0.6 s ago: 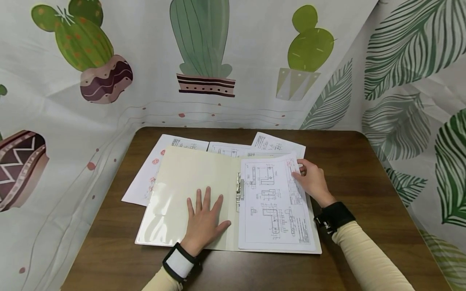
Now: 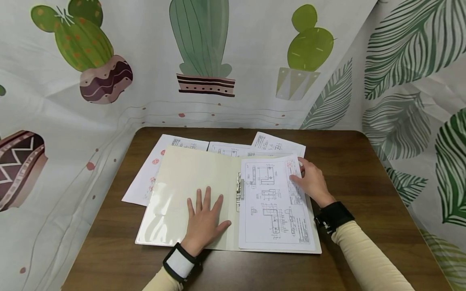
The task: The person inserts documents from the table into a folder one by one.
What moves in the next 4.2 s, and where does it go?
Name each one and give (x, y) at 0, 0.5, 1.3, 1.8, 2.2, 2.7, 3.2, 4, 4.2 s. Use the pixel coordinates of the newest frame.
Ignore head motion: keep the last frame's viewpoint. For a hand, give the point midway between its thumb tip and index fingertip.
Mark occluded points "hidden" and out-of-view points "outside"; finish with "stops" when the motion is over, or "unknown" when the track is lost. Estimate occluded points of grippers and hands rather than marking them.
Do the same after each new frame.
right hand: (292, 167) (292, 168) (292, 169) (299, 163) (298, 147) (288, 149) stops

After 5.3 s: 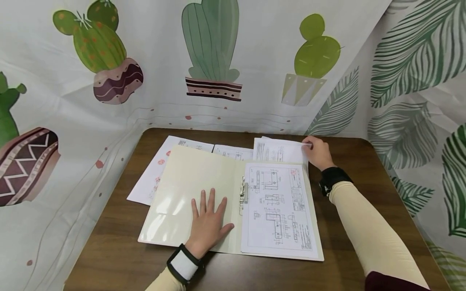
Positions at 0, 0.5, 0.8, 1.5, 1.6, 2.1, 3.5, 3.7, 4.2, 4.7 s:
white technical drawing sheet: (280, 152) (287, 142) (295, 133) (325, 111) (328, 111) (321, 135) (285, 197) (282, 200) (279, 206) (279, 208)
right hand: (300, 145) (317, 127) (334, 116) (373, 99) (377, 99) (366, 110) (299, 155) (295, 157) (290, 162) (290, 164)

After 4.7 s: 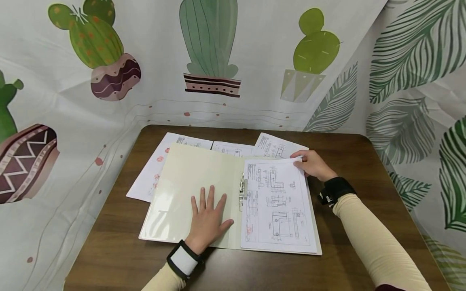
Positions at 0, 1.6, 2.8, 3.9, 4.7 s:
right hand: (288, 160) (287, 163) (294, 150) (292, 149) (289, 149)

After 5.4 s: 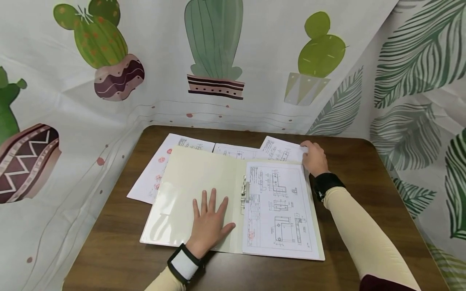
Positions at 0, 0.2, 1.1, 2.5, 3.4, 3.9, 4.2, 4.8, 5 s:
white technical drawing sheet: (282, 150) (282, 151) (287, 150) (352, 142) (337, 161) (319, 175) (310, 182) (292, 198) (289, 200)
right hand: (300, 148) (301, 149) (305, 151) (393, 119) (367, 127) (339, 140) (327, 146) (303, 161) (300, 163)

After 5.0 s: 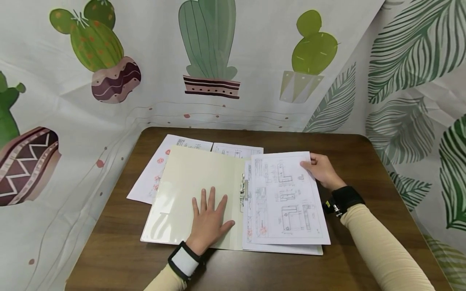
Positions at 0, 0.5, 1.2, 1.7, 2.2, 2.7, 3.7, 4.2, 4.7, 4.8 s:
white technical drawing sheet: (287, 196) (281, 200) (279, 202) (278, 202) (278, 202) (278, 202) (279, 204) stops
right hand: (297, 160) (292, 163) (290, 165) (290, 166) (290, 167) (289, 168) (289, 168) (287, 171) (288, 167) (286, 167)

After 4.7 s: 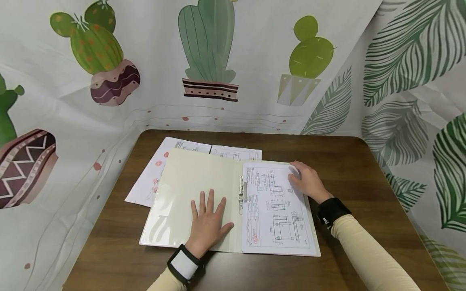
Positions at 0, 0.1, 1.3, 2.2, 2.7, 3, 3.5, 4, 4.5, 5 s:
white drawing sheet with many red stamps: (159, 168) (159, 168) (159, 168) (159, 168) (162, 161) (163, 158) (164, 157) (162, 158) (159, 156) (142, 111)
left hand: (226, 212) (225, 212) (184, 177) (150, 171) (156, 162) (158, 164) (157, 162) (150, 157) (131, 144) (96, 99)
right hand: (286, 169) (284, 169) (254, 199) (257, 203) (257, 204) (260, 203) (260, 203) (264, 201) (270, 200) (274, 200)

